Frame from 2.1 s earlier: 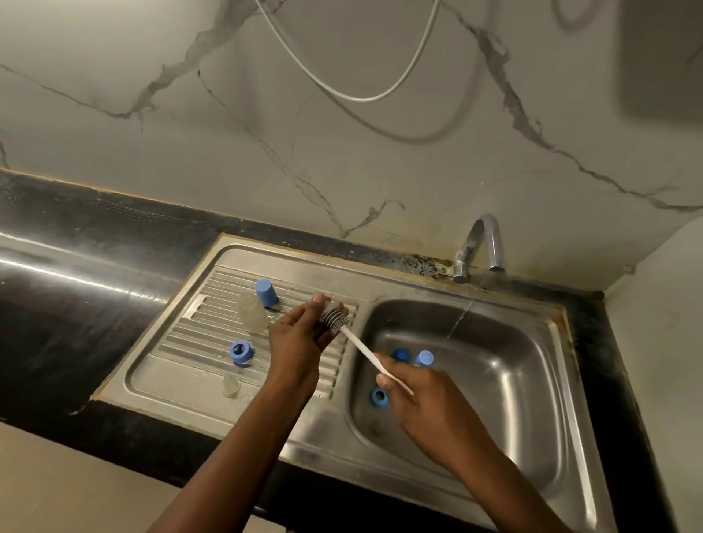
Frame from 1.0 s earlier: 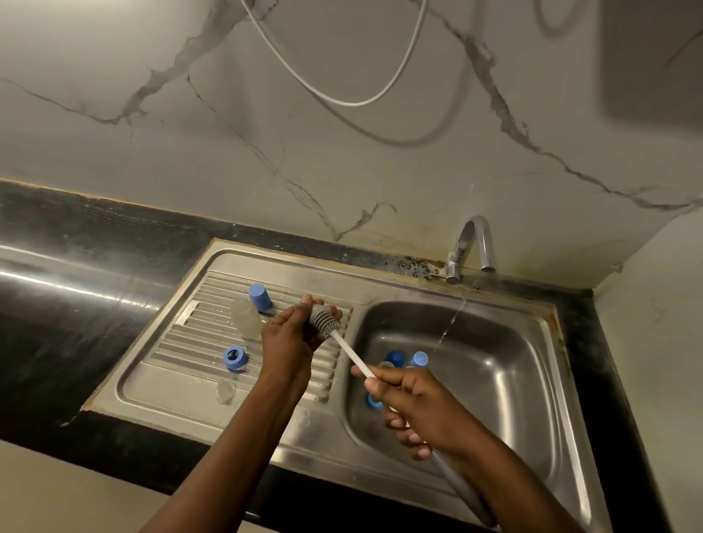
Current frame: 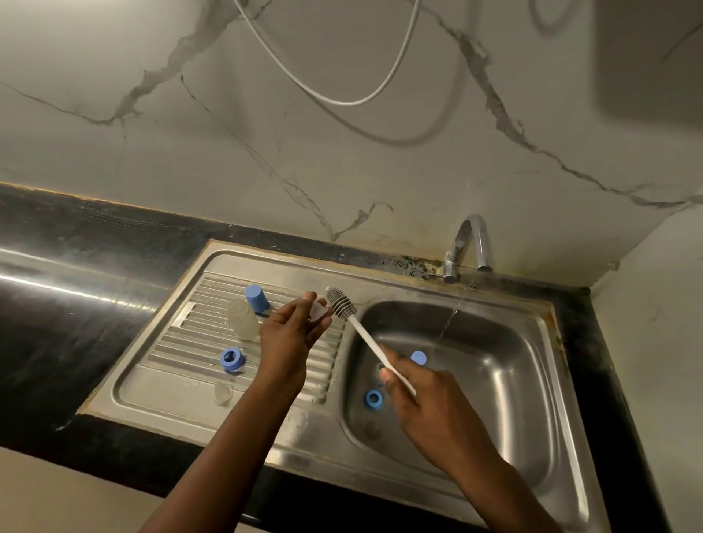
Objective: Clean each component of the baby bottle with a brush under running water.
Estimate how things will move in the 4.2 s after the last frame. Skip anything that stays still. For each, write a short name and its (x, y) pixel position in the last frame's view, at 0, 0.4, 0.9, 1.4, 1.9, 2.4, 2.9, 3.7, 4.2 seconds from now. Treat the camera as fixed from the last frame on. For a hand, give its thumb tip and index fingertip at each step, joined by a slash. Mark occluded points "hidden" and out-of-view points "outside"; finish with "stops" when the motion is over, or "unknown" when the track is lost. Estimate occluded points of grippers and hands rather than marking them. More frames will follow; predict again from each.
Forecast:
white bottle brush with grey handle: (383, 359) (372, 353) (371, 370) (379, 355) (382, 364) (381, 363) (383, 368) (395, 373) (406, 368)
clear silicone bottle nipple: (319, 311) (333, 317) (326, 315) (343, 320) (343, 322) (333, 323) (343, 319) (348, 320) (364, 322)
left hand: (307, 301)/(316, 299) (326, 306)/(340, 307) (315, 307)/(329, 305) (333, 311)/(349, 313) (341, 313)/(345, 317) (324, 311)/(334, 313) (337, 313)/(343, 317) (339, 319)/(348, 317) (357, 324)/(367, 324)
right hand: (387, 370)/(375, 344) (376, 358)/(365, 344) (376, 375)/(365, 353) (382, 361)/(374, 347) (383, 369)/(378, 350) (381, 364)/(373, 353) (386, 372)/(379, 352) (396, 378)/(387, 372) (410, 375)/(398, 372)

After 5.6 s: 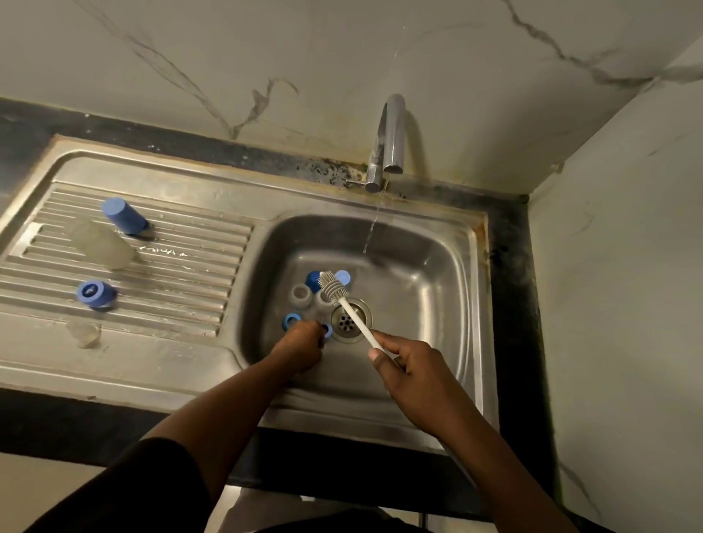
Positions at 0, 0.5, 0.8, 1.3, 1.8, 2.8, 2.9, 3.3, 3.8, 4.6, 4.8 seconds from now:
white bottle brush with grey handle: (372, 341) (364, 338) (319, 320) (230, 294) (188, 260) (201, 256) (208, 264) (202, 281) (200, 290) (212, 279) (213, 298)
tall light blue bottle cap: (124, 215) (124, 215) (124, 215) (124, 215) (127, 209) (136, 190) (130, 193) (162, 217) (184, 222) (182, 230) (188, 232)
left hand: (316, 346)/(321, 340) (318, 346)/(324, 336) (304, 333)/(301, 325) (205, 292)/(198, 286) (127, 206)/(122, 189) (115, 164)/(123, 166) (104, 166)/(120, 171) (149, 184)/(170, 190) (156, 195)/(189, 204) (173, 202)/(174, 218) (168, 203)/(188, 216)
right hand: (374, 349)/(361, 325) (365, 347)/(351, 326) (321, 329)/(302, 315) (230, 305)/(218, 286) (187, 267)/(177, 254) (203, 264)/(184, 243) (209, 274)/(191, 259) (203, 288)/(193, 272) (209, 295)/(186, 283) (237, 305)/(218, 253) (215, 300)/(206, 291)

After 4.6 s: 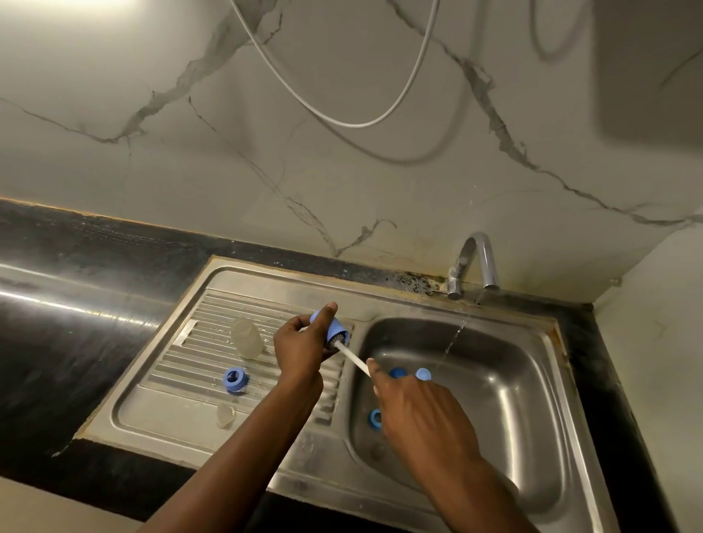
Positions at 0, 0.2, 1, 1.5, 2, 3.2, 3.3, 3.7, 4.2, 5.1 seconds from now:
white bottle brush with grey handle: (365, 368) (372, 382) (386, 373) (377, 382) (386, 379) (388, 382) (382, 386) (380, 389) (385, 386) (388, 375)
tall light blue bottle cap: (333, 329) (338, 331) (347, 324) (350, 320) (347, 323) (350, 327) (347, 326) (343, 320) (349, 327) (336, 312)
left hand: (332, 308)/(324, 319) (332, 309)/(335, 318) (337, 313)/(340, 314) (348, 313)/(352, 307) (338, 323)/(335, 311) (358, 316)/(355, 321) (359, 320)/(357, 324) (343, 312)/(362, 312) (352, 323)/(347, 316) (328, 309)/(340, 310)
right hand: (384, 390)/(369, 348) (378, 384)/(364, 377) (394, 384)/(382, 365) (381, 388)/(364, 376) (388, 384)/(374, 376) (393, 391)/(385, 394) (384, 392)/(377, 398) (382, 384)/(357, 384) (383, 395)/(377, 392) (392, 381)/(377, 374)

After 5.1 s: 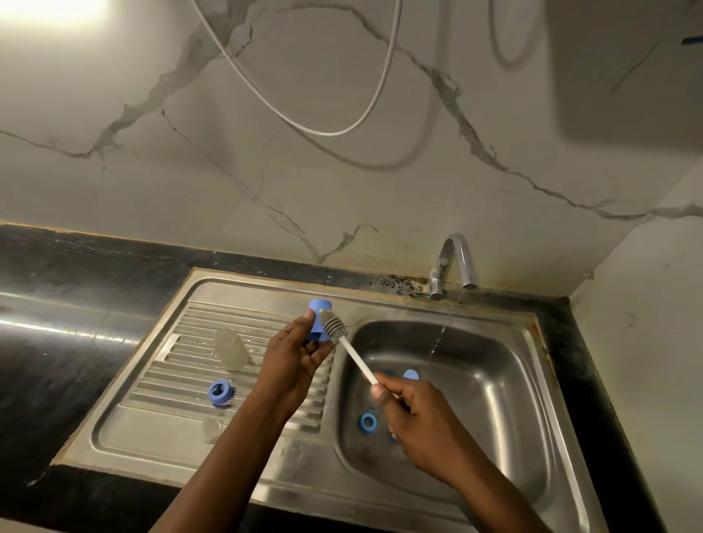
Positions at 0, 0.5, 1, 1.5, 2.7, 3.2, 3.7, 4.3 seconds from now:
white bottle brush with grey handle: (371, 378) (364, 358) (366, 376) (361, 357) (365, 355) (364, 381) (367, 351) (369, 368)
tall light blue bottle cap: (319, 319) (331, 333) (319, 328) (321, 330) (330, 329) (310, 317) (330, 327) (327, 326)
left hand: (310, 316)/(322, 317) (320, 328)/(334, 327) (309, 325)/(333, 323) (310, 324)/(330, 324) (322, 324)/(334, 324) (304, 317)/(321, 316) (319, 324)/(339, 326) (319, 322)/(328, 323)
right hand: (375, 384)/(361, 379) (365, 362)/(356, 360) (370, 383)/(359, 376) (360, 361)/(351, 360) (367, 363)/(359, 360) (366, 387)/(356, 381) (369, 357)/(361, 353) (373, 373)/(362, 369)

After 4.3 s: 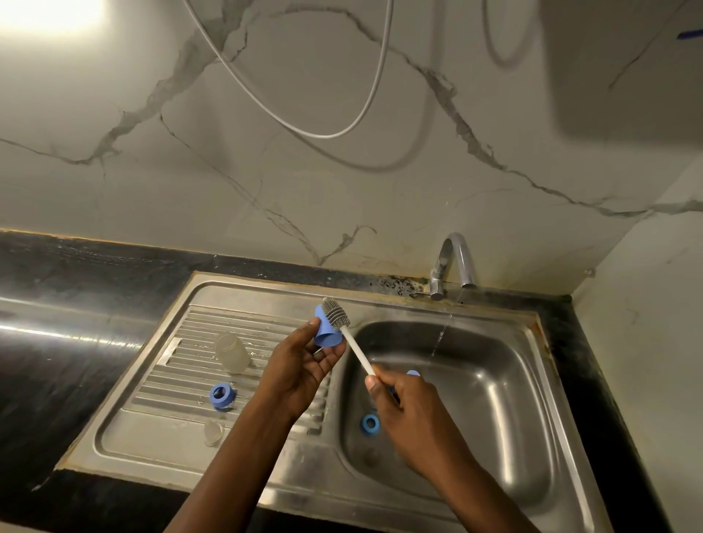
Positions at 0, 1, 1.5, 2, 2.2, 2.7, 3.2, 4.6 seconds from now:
white bottle brush with grey handle: (368, 369) (366, 353) (363, 379) (357, 363) (360, 350) (362, 372) (361, 360) (368, 355)
right hand: (373, 375)/(362, 371) (367, 358)/(356, 357) (367, 385)/(358, 376) (360, 369)/(349, 362) (361, 357)/(352, 359) (367, 379)/(355, 372) (363, 366)/(353, 367) (370, 362)/(360, 362)

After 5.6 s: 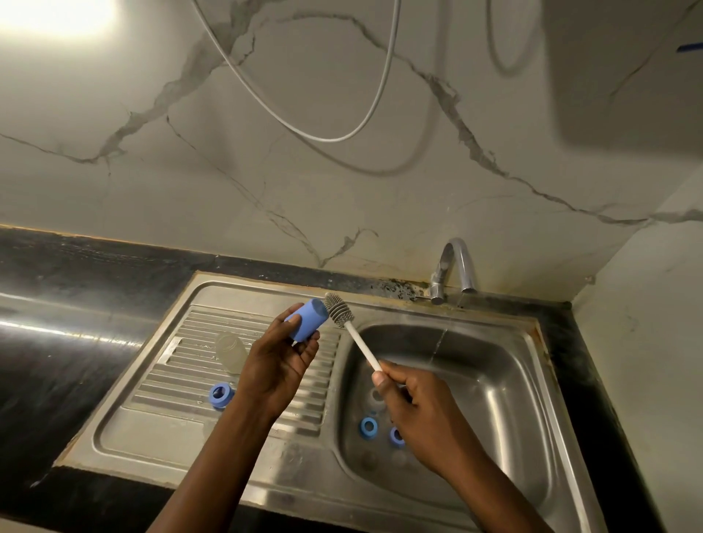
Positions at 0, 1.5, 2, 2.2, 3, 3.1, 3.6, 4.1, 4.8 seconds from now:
white bottle brush with grey handle: (375, 365) (374, 356) (389, 377) (400, 377) (483, 401) (495, 406) (517, 418) (511, 422) (484, 402)
tall light blue bottle cap: (309, 319) (332, 335) (336, 333) (353, 338) (426, 387) (433, 395) (467, 394) (472, 390) (491, 388)
left hand: (301, 321)/(306, 307) (322, 329)/(326, 324) (325, 326)/(329, 322) (339, 332)/(343, 328) (409, 389)/(404, 369) (418, 398)/(417, 382) (460, 410)/(449, 395) (465, 394)/(458, 390) (443, 389)/(442, 387)
right hand: (379, 371)/(367, 367) (377, 362)/(368, 362) (394, 383)/(384, 390) (404, 385)/(394, 387) (484, 406)/(470, 393) (493, 408)/(484, 396) (515, 420)/(505, 407) (512, 426)/(500, 417) (486, 406)/(471, 399)

